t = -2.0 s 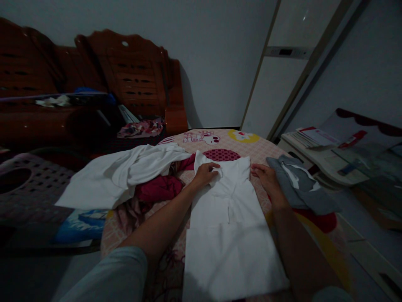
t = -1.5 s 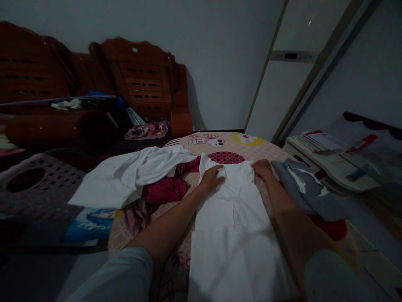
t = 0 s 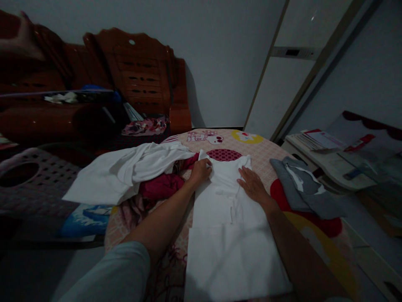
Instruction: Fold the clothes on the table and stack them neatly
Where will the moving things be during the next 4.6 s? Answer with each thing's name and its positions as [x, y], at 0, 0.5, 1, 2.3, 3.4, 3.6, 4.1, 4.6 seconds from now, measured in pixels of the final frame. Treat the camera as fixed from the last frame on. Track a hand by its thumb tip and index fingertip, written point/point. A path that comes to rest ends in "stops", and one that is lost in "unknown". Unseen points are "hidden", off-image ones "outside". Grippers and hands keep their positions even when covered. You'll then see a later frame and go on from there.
left hand: [209, 168]/[212, 165] [223, 201]/[227, 197] [222, 197]/[230, 198] [214, 169]/[219, 165] [225, 181]/[227, 169] [223, 181]/[226, 167] [220, 179]/[223, 168] [235, 232]/[231, 223]

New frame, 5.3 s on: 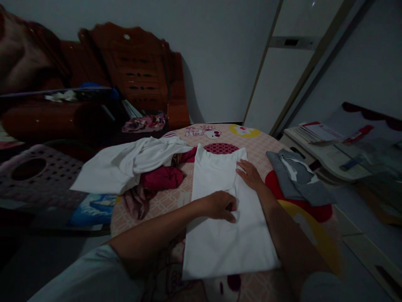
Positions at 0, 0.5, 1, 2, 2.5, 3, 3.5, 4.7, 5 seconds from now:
white T-shirt: [228, 208] [227, 208] [226, 204] [226, 185] [225, 182] stops
left hand: [234, 224]/[232, 213] [234, 226]/[229, 222] [227, 205]/[226, 202] [224, 157]/[223, 153] [224, 154]/[223, 152] [210, 154]/[220, 149] [200, 152]/[200, 151] unknown
right hand: [236, 170]/[235, 164] [235, 170]/[235, 166] [235, 211]/[233, 204] unknown

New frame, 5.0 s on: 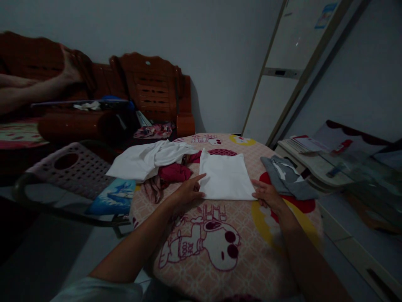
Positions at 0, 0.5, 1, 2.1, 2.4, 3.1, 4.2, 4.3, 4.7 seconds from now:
left hand: [204, 195]/[206, 175] [204, 192]/[206, 181] [207, 187]/[207, 172] [220, 171]/[220, 163] [215, 168]/[215, 159] [202, 161]/[200, 151] [204, 154]/[204, 153] [205, 155]/[204, 154] [204, 179]/[210, 179]
right hand: [252, 195]/[251, 181] [252, 190]/[251, 182] [251, 185]/[250, 180] [229, 174]/[231, 166] [230, 172]/[232, 165] [237, 165]/[240, 159] [243, 157]/[244, 156] [244, 158]/[245, 158] [247, 179]/[247, 178]

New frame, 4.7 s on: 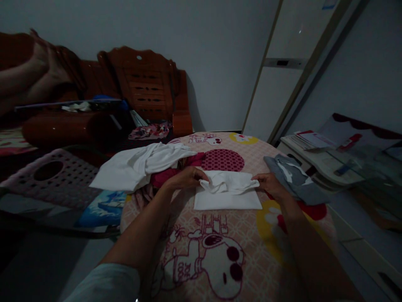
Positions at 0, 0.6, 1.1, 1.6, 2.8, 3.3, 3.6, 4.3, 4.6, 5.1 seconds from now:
left hand: [202, 185]/[209, 184] [203, 197]/[206, 196] [223, 185]/[230, 178] [223, 196]/[230, 189] [208, 176]/[207, 178] [233, 203]/[241, 190] [232, 204]/[240, 192] [231, 194]/[239, 190] [230, 197]/[236, 193] [228, 195]/[233, 180]
right hand: [251, 184]/[251, 182] [259, 190]/[254, 191] [238, 187]/[230, 186] [245, 183]/[241, 181] [243, 180]/[240, 179] [254, 182]/[253, 182] [252, 182]/[254, 186] [251, 181]/[253, 181] [247, 179]/[246, 179] [238, 188]/[236, 189]

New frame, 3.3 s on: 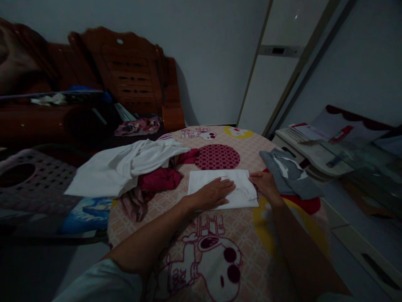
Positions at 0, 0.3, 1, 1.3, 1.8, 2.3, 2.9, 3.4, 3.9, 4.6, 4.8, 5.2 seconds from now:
left hand: [229, 201]/[237, 187] [228, 202]/[236, 189] [226, 192]/[234, 188] [225, 195]/[232, 190] [224, 193]/[228, 177] [205, 171]/[208, 166] [198, 173]/[196, 172] [202, 171]/[198, 167] [200, 173]/[198, 168] [222, 192]/[230, 186] stops
right hand: [250, 178]/[249, 178] [248, 178]/[250, 181] [247, 177]/[249, 177] [243, 176]/[241, 176] [233, 184]/[232, 186] [233, 185]/[232, 186] [234, 185]/[232, 186] [234, 184]/[232, 186] [234, 185]/[232, 186] [246, 178]/[249, 182] [245, 179]/[247, 181] [244, 178]/[246, 181]

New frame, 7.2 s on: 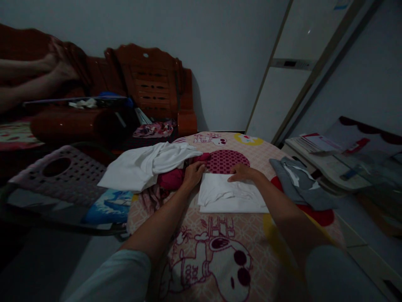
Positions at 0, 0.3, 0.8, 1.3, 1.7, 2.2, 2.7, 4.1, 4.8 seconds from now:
white T-shirt: [233, 194] [236, 189] [282, 183] [290, 181] [296, 179] [301, 180] stops
left hand: [203, 165]/[207, 164] [204, 166]/[207, 165] [205, 168]/[208, 166] [206, 168]/[208, 166] [206, 169]/[209, 166] [206, 170]/[209, 167] [199, 165]/[203, 163] [150, 157]/[148, 155] [156, 158]/[154, 157]
right hand: [230, 180]/[233, 179] [238, 176]/[242, 177] [284, 167]/[286, 168] unknown

